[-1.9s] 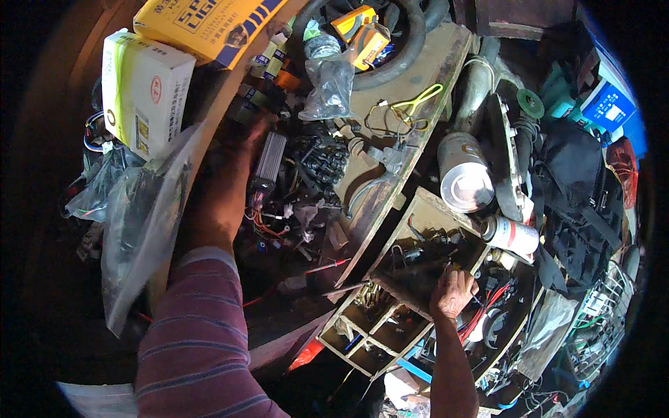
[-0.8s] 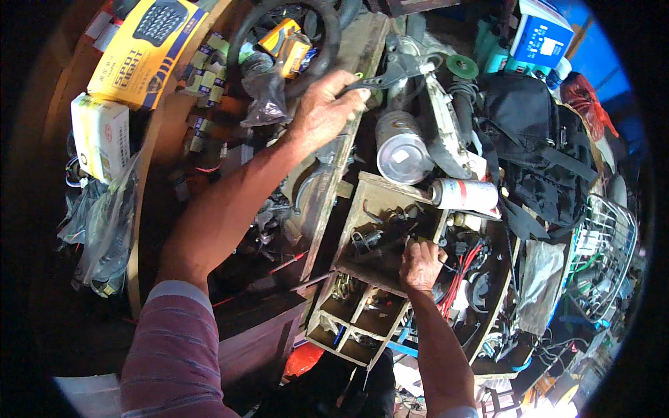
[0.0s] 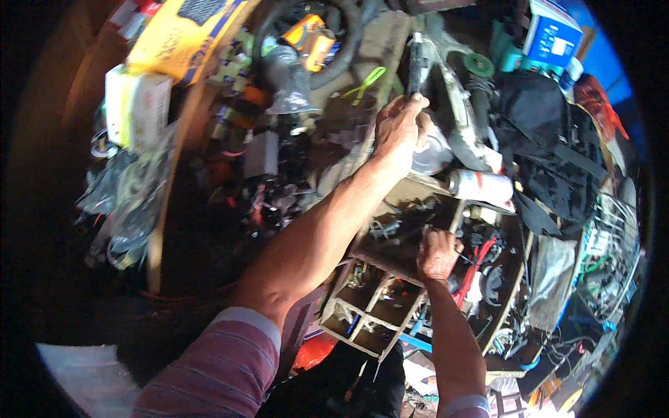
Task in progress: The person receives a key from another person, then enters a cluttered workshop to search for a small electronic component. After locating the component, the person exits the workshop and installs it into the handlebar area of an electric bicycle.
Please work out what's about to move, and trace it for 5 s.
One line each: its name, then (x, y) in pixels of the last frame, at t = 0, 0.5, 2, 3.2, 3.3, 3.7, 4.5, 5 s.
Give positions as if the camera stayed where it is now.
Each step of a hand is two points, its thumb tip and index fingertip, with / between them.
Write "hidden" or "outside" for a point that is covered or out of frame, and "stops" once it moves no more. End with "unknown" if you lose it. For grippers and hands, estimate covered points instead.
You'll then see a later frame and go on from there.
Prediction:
black brake lever with cable: (417, 63) (309, 104) hidden hidden hidden hidden hidden hidden
silver brake lever with black mount and cable: hidden hidden hidden hidden hidden (251, 109) (455, 168) (482, 303)
left hand: (412, 96)/(421, 106) (285, 126)/(269, 118) (249, 161)/(240, 149) (251, 134)/(251, 124) (249, 131)/(247, 121) (233, 88)/(238, 87) (438, 130)/(452, 131) (462, 305)/(480, 267)
right hand: (422, 246)/(427, 238) (426, 242)/(429, 235) (425, 247)/(431, 236) (425, 244)/(431, 241) (424, 244)/(430, 241) (424, 246)/(430, 235) (417, 245)/(423, 237) (426, 265)/(423, 257)

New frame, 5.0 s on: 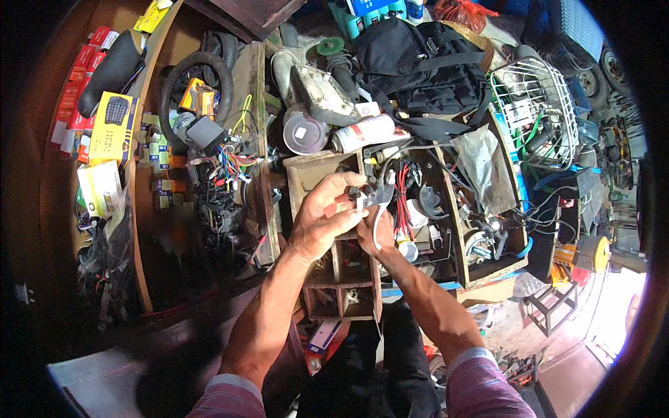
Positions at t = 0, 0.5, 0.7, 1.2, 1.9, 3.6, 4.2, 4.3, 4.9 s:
silver brake lever with black mount and cable: (380, 204) (419, 272) (443, 295) (478, 330) (508, 384) (517, 414) (500, 396) (499, 398) (504, 383)
thin metal key tool: hidden hidden hidden hidden hidden hidden (512, 402) (507, 405) (504, 414)
left hand: (357, 212)/(361, 180) (411, 282)/(413, 254) (432, 303)/(437, 277) (468, 341)/(479, 317) (493, 386)/(488, 370) outside (501, 396)/(501, 393) (504, 393)/(499, 398) unknown
right hand: (358, 218)/(354, 213) (436, 262)/(426, 258) (455, 279)/(439, 282) (489, 310)/(470, 317) (521, 380)/(507, 374) (532, 408)/(519, 405) (505, 412)/(505, 396) (503, 414)/(501, 399) (500, 409)/(495, 403)

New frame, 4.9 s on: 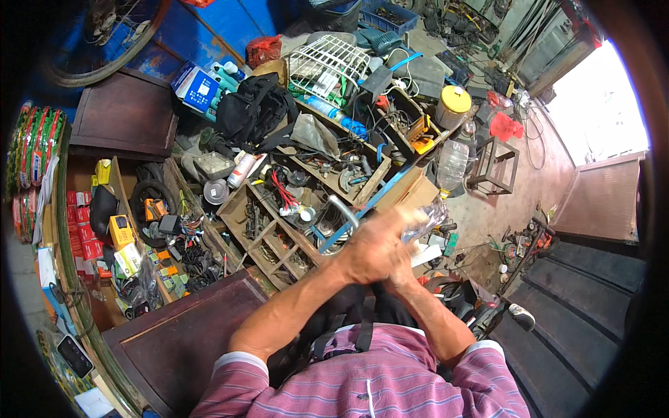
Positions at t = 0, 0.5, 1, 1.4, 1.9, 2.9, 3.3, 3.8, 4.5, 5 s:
silver brake lever with black mount and cable: (354, 223) (372, 256) (361, 226) (344, 249) (346, 253) (338, 235) (331, 215) (332, 214) (318, 216) (318, 224)
thin metal key tool: (388, 243) (393, 249) (380, 251) (369, 252) (377, 242) (358, 234) (350, 230) (352, 230) (364, 228) (363, 232)
left hand: (417, 246)/(420, 218) (339, 193)/(344, 199) (365, 219)/(356, 229) (332, 203)/(340, 219) (333, 212)/(341, 224) (288, 180)/(309, 189) (299, 172)/(325, 175) (326, 216)/(324, 199) (305, 231)/(308, 214) (313, 251)/(308, 220)
right hand: (385, 244)/(378, 243) (383, 254)/(389, 263) (366, 249)/(379, 248) (363, 263)/(362, 250) (374, 242)/(372, 241) (346, 231)/(330, 244) (330, 228)/(326, 233) (327, 237)/(323, 225) (339, 247)/(324, 231) (340, 251)/(328, 244)

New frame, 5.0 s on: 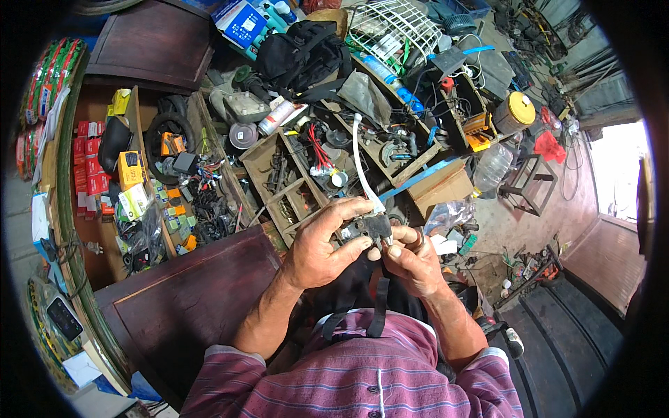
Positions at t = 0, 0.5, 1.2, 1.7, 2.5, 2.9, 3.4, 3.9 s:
silver brake lever with black mount and cable: (376, 211) (387, 222) (379, 241) (411, 244) (429, 223) (418, 238) (344, 295) (365, 308)
thin metal key tool: (422, 234) (442, 232) hidden hidden hidden hidden (370, 284) (382, 303)
left hand: (364, 242)/(368, 206) (356, 225)/(365, 216) (353, 212)/(373, 228) (394, 241)/(401, 244) (416, 246)/(420, 239) (365, 257)/(372, 262) (351, 236)/(361, 255) (362, 243)/(372, 254)
right hand: (393, 248)/(379, 235) (408, 243)/(400, 226) (386, 238)/(384, 242) (428, 238)/(415, 239) (433, 228)/(422, 226) (422, 240)/(415, 241) (353, 288)/(347, 296) (368, 307)/(368, 315)

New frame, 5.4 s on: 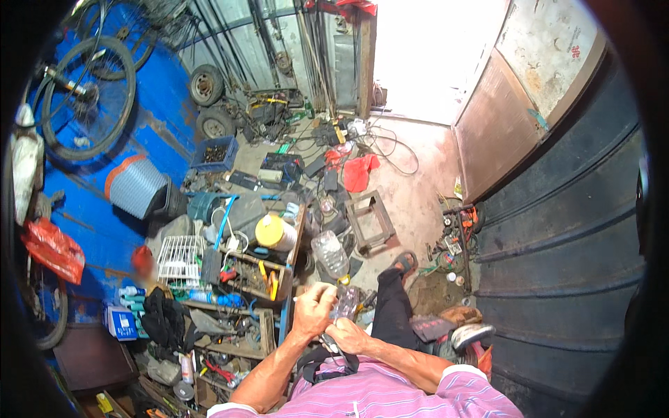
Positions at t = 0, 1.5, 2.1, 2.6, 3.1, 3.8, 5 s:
silver brake lever with black mount and cable: (327, 336) hidden hidden hidden hidden (451, 66) (439, 34)
left hand: (331, 289)/(333, 289) (387, 115)/(381, 117) (371, 98)/(371, 100) (388, 85)/(385, 88) (399, 30)/(398, 32) (386, 45)/(386, 47) (388, 34)/(388, 35)
right hand: (326, 332)/(330, 336) (490, 147)/(487, 152) (476, 117)/(476, 122) (468, 104)/(469, 110) (470, 96)/(471, 98) (449, 65)/(449, 67) (439, 33)/(438, 35)

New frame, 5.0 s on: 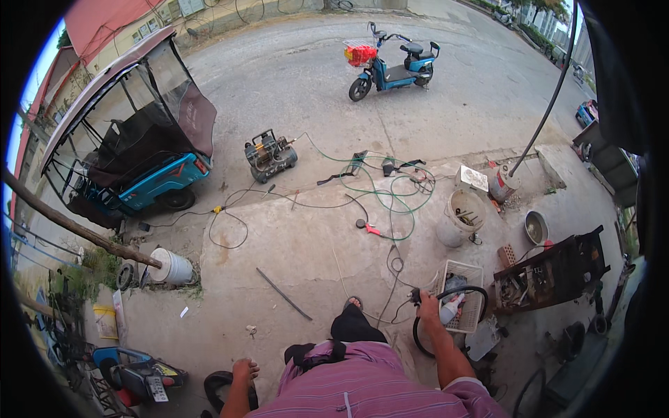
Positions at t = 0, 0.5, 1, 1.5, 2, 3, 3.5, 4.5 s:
silver brake lever with black mount and cable: (420, 296) (357, 184) (342, 189) (333, 130) (312, 97) (353, 49) (364, 34) (369, 28)
left hand: (249, 359)/(251, 361) (254, 308)/(255, 313) (249, 190)/(250, 194) (258, 207)/(258, 209) (310, 95)/(313, 99) (356, 49)/(356, 52) (366, 34)/(366, 36) (372, 28)/(369, 28)
right hand: (422, 289)/(418, 294) (358, 185)/(351, 189) (339, 190)/(335, 189) (333, 130)/(331, 131) (315, 97)/(315, 101) (374, 58)/(375, 61) (386, 32)/(385, 33) (376, 28)/(375, 30)

